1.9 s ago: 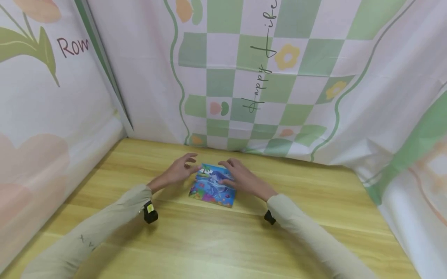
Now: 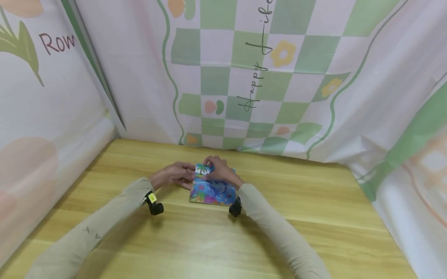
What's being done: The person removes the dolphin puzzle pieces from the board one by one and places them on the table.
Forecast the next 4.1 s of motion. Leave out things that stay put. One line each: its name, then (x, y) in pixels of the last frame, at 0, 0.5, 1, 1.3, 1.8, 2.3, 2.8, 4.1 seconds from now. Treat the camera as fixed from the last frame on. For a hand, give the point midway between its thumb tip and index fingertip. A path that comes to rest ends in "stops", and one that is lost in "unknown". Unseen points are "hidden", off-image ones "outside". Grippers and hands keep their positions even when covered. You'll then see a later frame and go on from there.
palm tree puzzle piece: (203, 170) (202, 169) (202, 169) (207, 166) (217, 165) (241, 168) (253, 172) (252, 173)
right hand: (212, 172) (213, 170) (217, 167) (221, 165) (228, 161) (253, 164) (263, 168) (264, 167)

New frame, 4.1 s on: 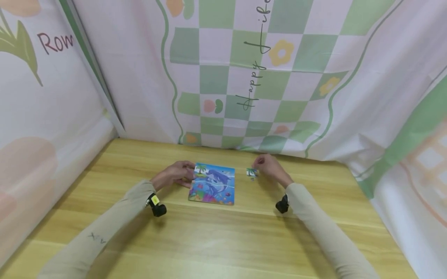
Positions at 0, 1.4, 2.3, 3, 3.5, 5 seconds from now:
purple dolphin puzzle piece: (215, 171) (214, 170) (215, 170) (215, 170) (220, 169) (269, 171)
right hand: (263, 166) (221, 175) (225, 169) (227, 169) (228, 166) (281, 168)

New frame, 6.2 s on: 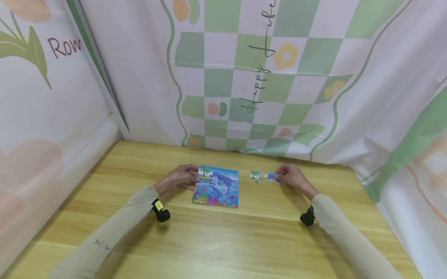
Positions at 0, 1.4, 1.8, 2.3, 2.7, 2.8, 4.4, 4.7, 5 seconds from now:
blue sky corner puzzle piece: (233, 176) (233, 176) (233, 176) (231, 174) (231, 175) (231, 174) (232, 174) (237, 173) (245, 173)
right hand: (285, 175) (240, 170) (236, 177) (236, 179) (236, 178) (236, 178) (242, 172) (248, 171) (256, 169)

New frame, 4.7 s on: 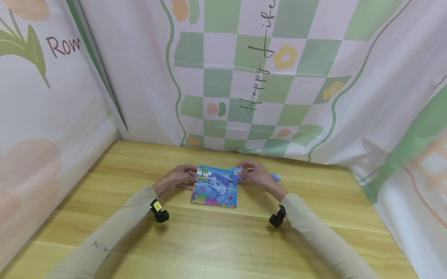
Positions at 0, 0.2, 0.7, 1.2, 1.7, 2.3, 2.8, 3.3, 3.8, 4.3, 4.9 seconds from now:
blue sky corner puzzle piece: (236, 174) (244, 173) (265, 172) (282, 175) (290, 181) stops
right hand: (247, 171) (255, 170) (276, 169) (294, 171) (302, 179) (300, 178) (300, 178) (300, 176) (293, 171) (278, 172) (255, 171)

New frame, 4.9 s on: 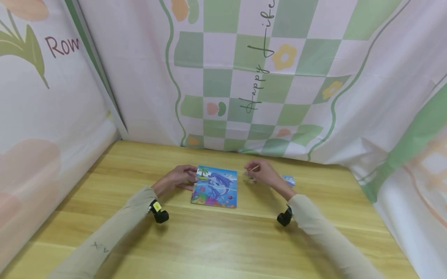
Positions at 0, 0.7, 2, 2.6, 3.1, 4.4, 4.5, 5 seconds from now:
blue water puzzle piece: (202, 184) (202, 184) (201, 184) (202, 184) (203, 184) (220, 182) (226, 181) (248, 184)
right hand: (255, 171) (226, 178) (213, 183) (215, 182) (216, 182) (234, 176) (239, 176) (261, 180)

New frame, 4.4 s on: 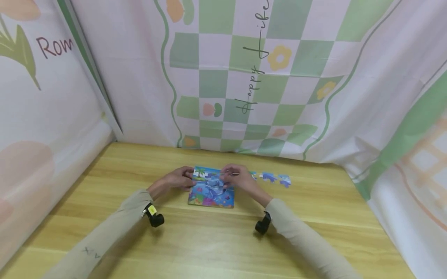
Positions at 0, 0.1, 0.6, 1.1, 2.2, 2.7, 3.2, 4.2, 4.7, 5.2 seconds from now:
blue water puzzle piece: (217, 182) (222, 181) (245, 184) (252, 188) stops
right hand: (230, 176) (236, 176) (257, 180) (264, 185) (265, 186) (266, 188) (265, 182) (221, 183) stops

